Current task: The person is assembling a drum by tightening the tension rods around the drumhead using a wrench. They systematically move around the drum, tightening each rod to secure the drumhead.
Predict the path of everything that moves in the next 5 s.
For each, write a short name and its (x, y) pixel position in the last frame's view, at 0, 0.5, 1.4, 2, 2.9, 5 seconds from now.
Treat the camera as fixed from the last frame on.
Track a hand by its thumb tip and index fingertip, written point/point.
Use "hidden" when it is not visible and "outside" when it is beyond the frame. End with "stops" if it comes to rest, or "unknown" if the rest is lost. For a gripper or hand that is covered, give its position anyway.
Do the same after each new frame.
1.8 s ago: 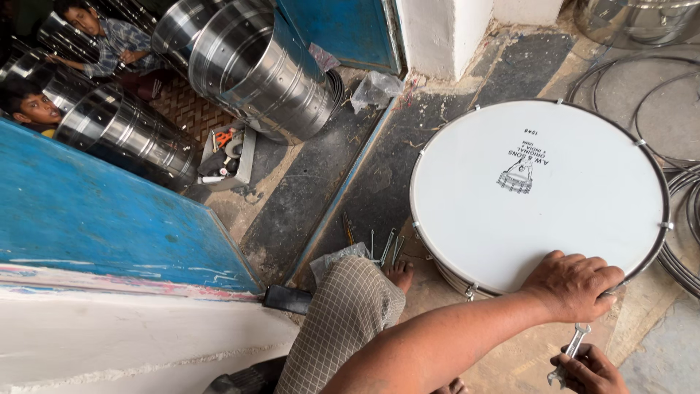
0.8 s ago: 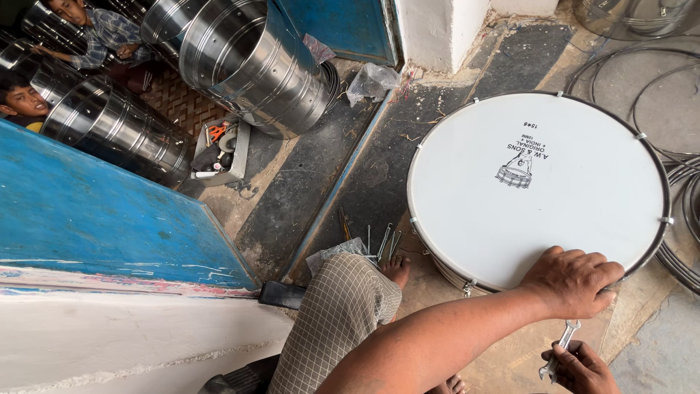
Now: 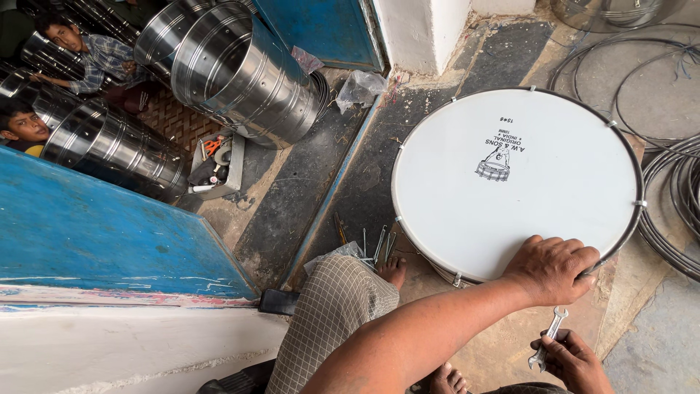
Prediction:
steel drum with white drumhead: (517, 186) (484, 183) (492, 186) (484, 182) (493, 204) (555, 197)
small silver wrench: (549, 337) (519, 332) (570, 304) (515, 321) (625, 334) (626, 366)
left hand: (589, 280)/(586, 262) (565, 279)/(560, 262) (569, 279)/(561, 264) (563, 277)/(558, 261) (484, 293)/(474, 236) (588, 308)/(593, 282)
right hand: (549, 337)/(543, 339) (521, 335)/(519, 335) (568, 306)/(567, 317) (524, 312)/(517, 308) (621, 336)/(614, 334) (607, 365)/(616, 353)

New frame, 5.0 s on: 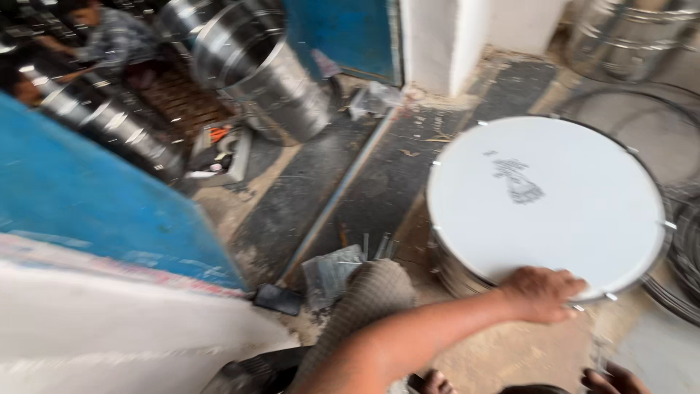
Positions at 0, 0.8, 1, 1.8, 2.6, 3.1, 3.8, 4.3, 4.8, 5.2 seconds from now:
steel drum with white drumhead: (547, 208) (514, 202) (519, 205) (538, 217) (497, 199) (517, 207) (536, 208) (515, 209) (504, 204) (506, 203)
small silver wrench: (597, 367) (516, 333) hidden hidden (496, 326) (515, 339) (539, 355) (527, 348) (493, 340) (500, 343)
left hand: (572, 310)/(577, 287) (622, 295)/(630, 245) (593, 295)/(621, 253) (626, 324)/(644, 277) (579, 286)/(599, 247) (589, 296)/(615, 259) (605, 296)/(633, 267) (581, 298)/(617, 265) (578, 295)/(605, 263) (573, 311)/(607, 267)
right hand: (582, 365)/(588, 356) (528, 320)/(526, 315) (525, 325)/(518, 316) (579, 329)/(582, 334) (499, 319)/(496, 315) (580, 322)/(573, 319) (534, 349)/(534, 348) (519, 349)/(520, 339) (502, 328)/(501, 320) (550, 330)/(544, 331)

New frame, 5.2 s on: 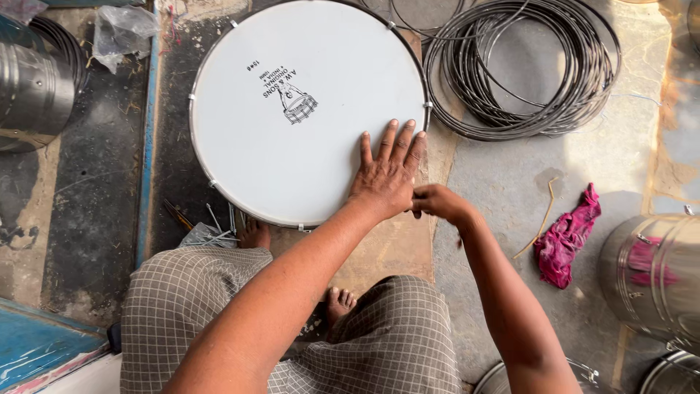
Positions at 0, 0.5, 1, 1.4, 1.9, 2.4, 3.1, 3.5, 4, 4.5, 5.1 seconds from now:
steel drum with white drumhead: (310, 113) (309, 115) (307, 115) (307, 116) (307, 113) (304, 115) (301, 113) (296, 128) (312, 149) (379, 126) (372, 122)
small silver wrench: (372, 244) (379, 245) (416, 204) (387, 240) (394, 223) (396, 236) (417, 241) (428, 243) (467, 226) (453, 192) (475, 145)
left hand: (406, 191)/(418, 137) (404, 174)/(418, 133) (414, 197)/(418, 134) (400, 175)/(416, 131) (403, 173)/(417, 130) (400, 175)/(413, 131) (404, 181)/(412, 132) (406, 182)/(388, 127) (337, 244)/(311, 191) (289, 147)/(273, 139) (325, 189)/(328, 197)
right hand: (407, 210)/(404, 213) (378, 242)/(380, 241) (407, 209)/(408, 211) (387, 244)/(387, 243) (395, 224)/(388, 224) (395, 238)/(394, 240) (409, 193)/(410, 193) (430, 246)/(437, 246) (461, 233)/(464, 234) (428, 187)/(434, 193) (454, 141)/(465, 150)

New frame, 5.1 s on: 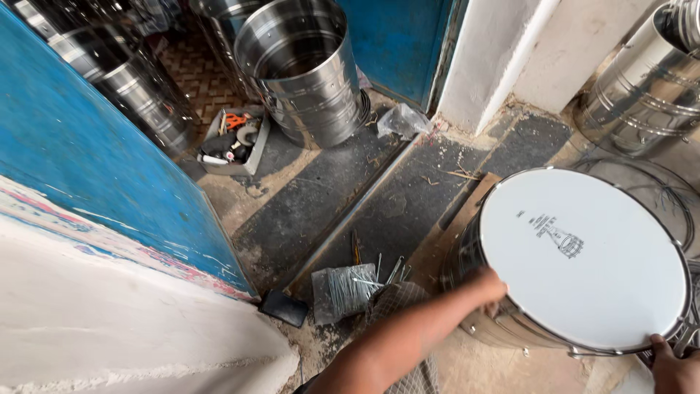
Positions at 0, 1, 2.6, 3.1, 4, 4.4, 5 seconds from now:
steel drum with white drumhead: (580, 263) (568, 229) (573, 247) (568, 246) (565, 235) (563, 233) (560, 241)
small silver wrench: (676, 348) hidden hidden (553, 385) (556, 362) (567, 374) (576, 365)
left hand: (503, 284)/(494, 292) (647, 348)/(672, 302) (632, 338)/(671, 313) (628, 335)/(671, 307) (615, 342)/(655, 307) (613, 338)/(651, 305) (615, 330)/(652, 307)
right hand: (652, 329)/(657, 344) (544, 343)/(535, 336) unknown

